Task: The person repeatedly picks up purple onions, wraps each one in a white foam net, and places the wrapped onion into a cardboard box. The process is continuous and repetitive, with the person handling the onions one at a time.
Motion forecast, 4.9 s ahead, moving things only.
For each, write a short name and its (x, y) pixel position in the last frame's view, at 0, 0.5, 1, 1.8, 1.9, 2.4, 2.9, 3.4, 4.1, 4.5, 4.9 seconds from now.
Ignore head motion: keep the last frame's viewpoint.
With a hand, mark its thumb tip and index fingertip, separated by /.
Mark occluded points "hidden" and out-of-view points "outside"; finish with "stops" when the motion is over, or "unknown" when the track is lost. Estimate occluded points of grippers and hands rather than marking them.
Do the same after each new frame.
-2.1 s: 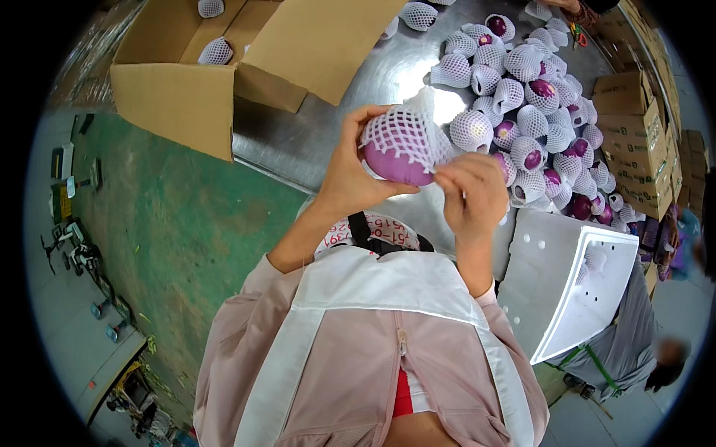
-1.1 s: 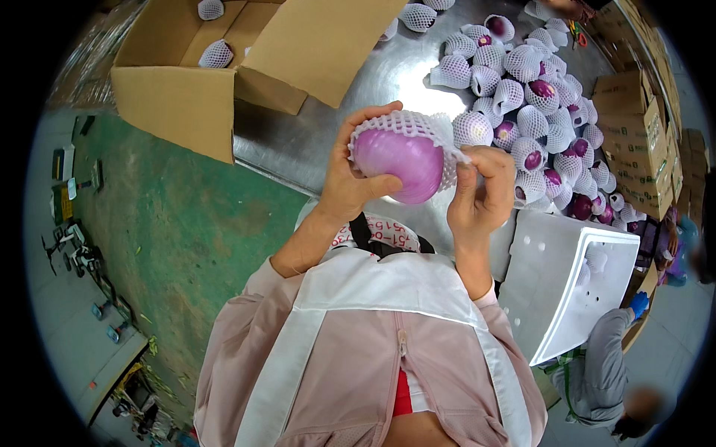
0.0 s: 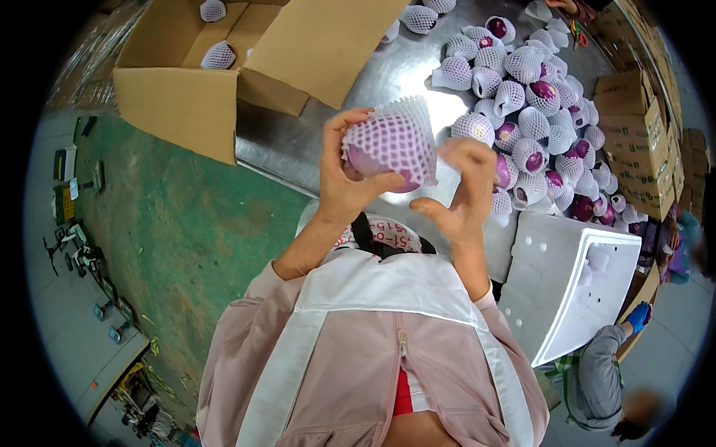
large light purple onion in white foam net: (389, 149) (395, 148) (397, 146) (389, 136) (392, 137) (417, 147) (406, 94) (232, 34) (241, 24) stops
dark purple onion in white foam net: (472, 130) (472, 130) (472, 130) (472, 130) (472, 130) (472, 130) (472, 130) (472, 130) (472, 130) (462, 92) (522, 120)
left hand: (404, 182)/(359, 112) (408, 201)/(381, 107) (413, 181)/(374, 104) (390, 145)/(363, 104) (391, 143)/(366, 104) (385, 147)/(376, 152) (332, 138)/(336, 144) (309, 152)/(308, 151) (339, 160)/(339, 156) (397, 131)/(402, 134) (440, 167)/(437, 117)
right hand: (402, 201)/(436, 141) (413, 190)/(426, 144) (421, 182)/(435, 170) (412, 178)/(455, 131) (408, 180)/(452, 125) (408, 170)/(446, 120) (395, 128)/(447, 64) (244, 38)/(219, 27) (485, 116)/(507, 109) (431, 158)/(471, 126) (472, 166)/(470, 140)

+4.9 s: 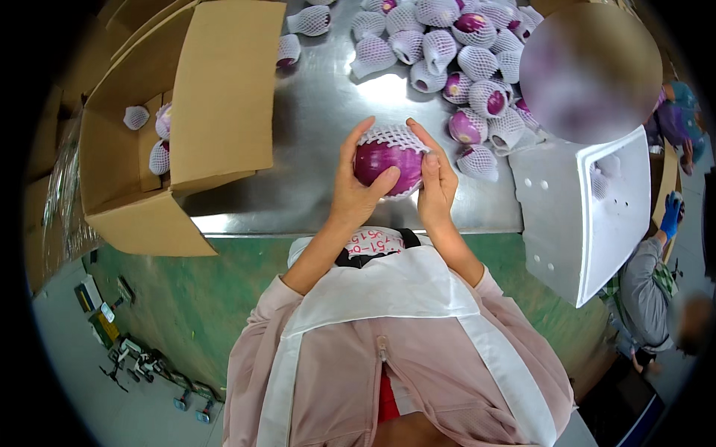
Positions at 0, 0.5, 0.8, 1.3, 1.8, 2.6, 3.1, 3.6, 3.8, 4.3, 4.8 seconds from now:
dark purple onion in white foam net: (390, 162) (376, 159) (374, 155) (380, 167) (381, 162) (388, 164) (394, 171) (359, 164) (359, 169) (356, 177) (354, 176)
left hand: (394, 172)/(369, 121) (371, 158)/(363, 134) (384, 174)/(350, 136) (397, 197)/(358, 135) (399, 184)/(360, 130) (401, 188)/(369, 132) (401, 185)/(373, 137) (346, 166)/(351, 142) (348, 176)/(348, 146) (376, 197)/(350, 145) (385, 191)/(328, 161)
right hand: (425, 156)/(414, 126) (391, 157)/(395, 139) (393, 165)/(394, 141) (431, 133)/(420, 127) (418, 138)/(410, 134) (405, 168)/(406, 133) (408, 189)/(414, 131) (391, 165)/(394, 147) (395, 166)/(394, 152) (391, 176)/(383, 160) (391, 174)/(381, 169)

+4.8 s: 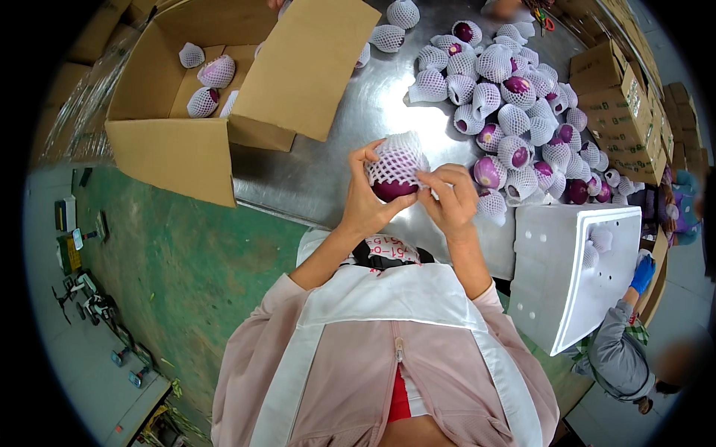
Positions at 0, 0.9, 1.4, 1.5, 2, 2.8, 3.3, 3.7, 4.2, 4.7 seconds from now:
dark purple onion in white foam net: (396, 172) (400, 166) (408, 154) (405, 134) outside hidden hidden hidden hidden hidden
small glossy dark purple onion: (362, 55) (362, 55) (362, 55) (362, 55) (362, 55) (387, 79) (414, 172) (394, 193) (401, 202) (401, 197)
white foam net sleeve: (364, 53) (364, 53) (364, 53) (364, 53) (364, 53) (386, 78) (412, 165) (394, 183) (405, 195) (426, 191)
left hand: (415, 196)/(377, 153) (412, 192)/(388, 133) (408, 177)/(405, 126) (402, 153)/(392, 101) outside outside (429, 190)/(409, 141) (404, 193)/(386, 163) (411, 222)/(396, 172) (393, 200)/(395, 168)
right hand: (424, 184)/(422, 173) (424, 179)/(423, 154) (415, 189)/(414, 169) (426, 178)/(429, 160) (424, 154)/(421, 148) (383, 75)/(392, 69) (425, 155)/(426, 152) (415, 205)/(417, 169) (431, 205)/(426, 183) (440, 193)/(430, 181)

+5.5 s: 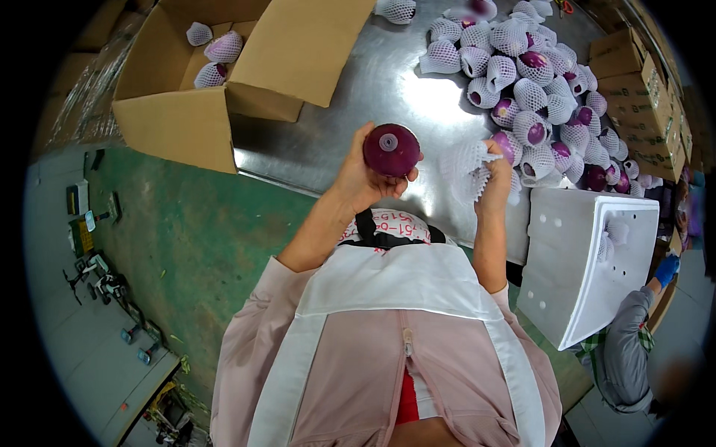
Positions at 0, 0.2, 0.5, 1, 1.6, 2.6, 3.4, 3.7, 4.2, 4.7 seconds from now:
small glossy dark purple onion: (390, 151) (384, 146) (379, 144) (391, 138) (390, 144) (388, 141) (377, 145) (384, 146) (449, 225) (406, 171)
white foam net sleeve: (467, 170) (455, 172) (450, 175) (448, 175) (445, 176) (443, 172) (443, 172) (444, 164) (410, 142) (416, 131)
left hand: (373, 122)/(415, 152) (362, 121)/(412, 153) (355, 122)/(406, 139) (405, 163)/(384, 109) (402, 168)/(381, 118) (407, 169)/(386, 116) (398, 170)/(380, 116) (407, 173)/(382, 112) (435, 256)/(453, 192) (417, 198)/(389, 128)
right hand: (486, 157)/(473, 147) (475, 160)/(463, 152) (469, 161)/(455, 154) (463, 163)/(452, 154) (461, 165)/(449, 153) (458, 164)/(450, 149) (456, 165)/(449, 150) (451, 162)/(454, 148) (430, 140)/(435, 126) (429, 154)/(432, 134)

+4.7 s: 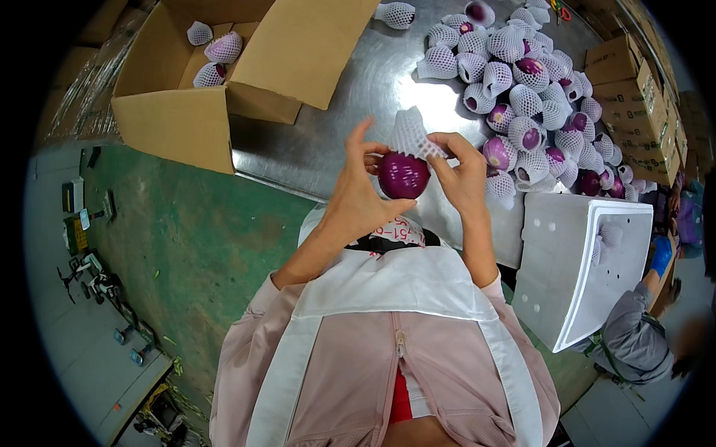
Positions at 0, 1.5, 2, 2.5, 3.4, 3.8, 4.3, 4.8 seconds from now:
small glossy dark purple onion: (403, 174) (395, 158) (416, 151) (417, 151) (462, 198) (447, 196) (313, 138) (224, 49)
white foam net sleeve: (413, 135) (399, 144) (418, 146) (414, 144) (462, 191) (450, 191) (317, 134) (226, 48)
left hand: (413, 201)/(386, 132) (392, 149)/(386, 138) (381, 148)/(382, 153) (409, 169)/(395, 156) (470, 225)/(450, 155) (452, 216)/(437, 157) (330, 167)/(313, 131) (232, 66)/(242, 53)
right hand: (425, 158)/(429, 138) (403, 182)/(412, 131) (411, 174)/(434, 125) (402, 184)/(429, 129) (470, 201)/(480, 180) (460, 210)/(473, 204) (468, 384)/(410, 386) (250, 389)/(221, 384)

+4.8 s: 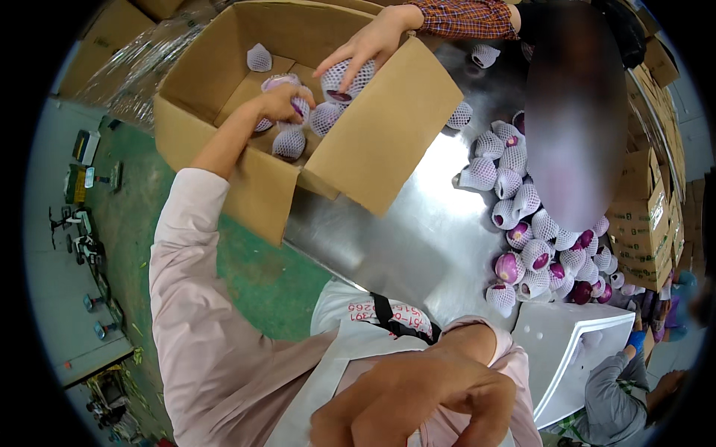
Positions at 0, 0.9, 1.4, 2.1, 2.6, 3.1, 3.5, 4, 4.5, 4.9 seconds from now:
small glossy dark purple onion: (296, 108) (336, 77) stops
white foam net sleeve: (299, 108) (336, 77) stops
open cardboard box: (291, 117) (317, 74) (320, 81) (327, 77) (339, 83) (342, 80) (335, 97) (351, 111) (388, 131) (388, 131)
purple onion in white foam net: (537, 256) (537, 256) (537, 256) (537, 256) (537, 256) (537, 256) (537, 256) (537, 256) (535, 251) (494, 275)
left hand: (295, 122)/(307, 110) (227, 96)/(237, 106) (241, 97)/(243, 108) (257, 107)/(241, 113) (257, 112)/(239, 111) (264, 104)/(244, 111) (381, 169)/(362, 130) (406, 153)/(398, 129) (436, 278)/(441, 257) (495, 278)/(489, 246)
right hand: outside (396, 144)/(396, 109) (405, 144)/(407, 107) (395, 29)/(412, 12) (405, 48)/(421, 34) (425, 37)/(443, 16) (399, 117)/(436, 101) (419, 123)/(446, 99) (526, 253)/(550, 245) (484, 286)/(521, 260)

